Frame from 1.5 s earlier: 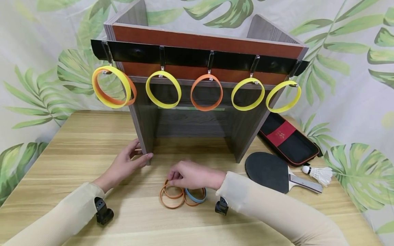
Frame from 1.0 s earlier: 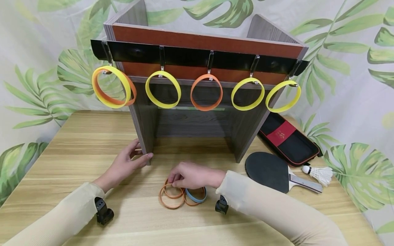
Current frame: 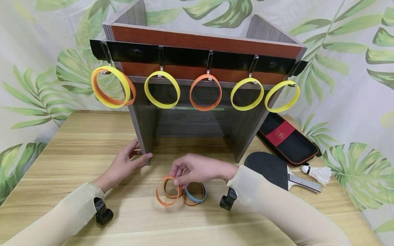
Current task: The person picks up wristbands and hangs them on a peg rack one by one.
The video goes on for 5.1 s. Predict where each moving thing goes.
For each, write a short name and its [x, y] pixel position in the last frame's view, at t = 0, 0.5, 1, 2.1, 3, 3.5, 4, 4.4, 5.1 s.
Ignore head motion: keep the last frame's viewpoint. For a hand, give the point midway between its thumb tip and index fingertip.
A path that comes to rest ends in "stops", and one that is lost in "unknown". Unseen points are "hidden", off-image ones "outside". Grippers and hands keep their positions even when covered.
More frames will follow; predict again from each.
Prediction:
orange wristband: [168, 193] [154, 156] [158, 104] [160, 89] stops
right hand: [167, 181] [163, 151] [170, 110] [165, 102] [165, 122] [170, 164] [182, 179] [182, 179] [188, 175]

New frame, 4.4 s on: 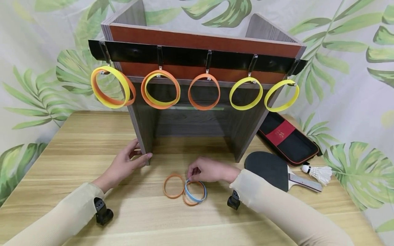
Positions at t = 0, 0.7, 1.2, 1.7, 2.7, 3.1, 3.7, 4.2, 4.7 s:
light blue wristband: [196, 191] [199, 189] [200, 190] [189, 166] [205, 91] [206, 87] [203, 91] stops
right hand: [182, 179] [188, 175] [196, 178] [194, 157] [215, 101] [214, 98] [208, 106] [198, 118] [180, 155]

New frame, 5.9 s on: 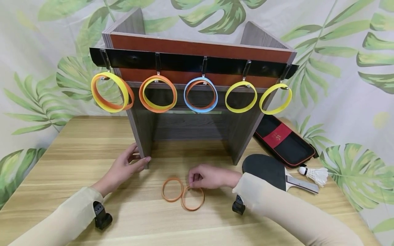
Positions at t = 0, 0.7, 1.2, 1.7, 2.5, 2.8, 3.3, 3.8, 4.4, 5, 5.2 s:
orange wristband: [193, 198] [198, 201] [207, 178] [227, 137] [243, 94] [241, 97] stops
right hand: [184, 186] [195, 191] [209, 170] [231, 135] [244, 102] [241, 107] [232, 116] [197, 144] [168, 176] stops

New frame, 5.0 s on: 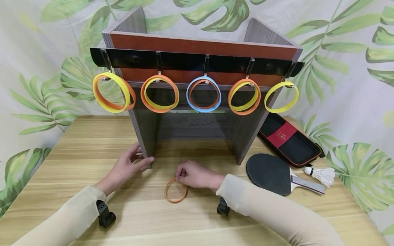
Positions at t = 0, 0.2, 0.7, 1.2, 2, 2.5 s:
orange wristband: [176, 191] [177, 192] [186, 189] [216, 164] [286, 92] [282, 97]
right hand: [171, 179] [172, 179] [184, 177] [221, 155] [291, 100] [282, 103]

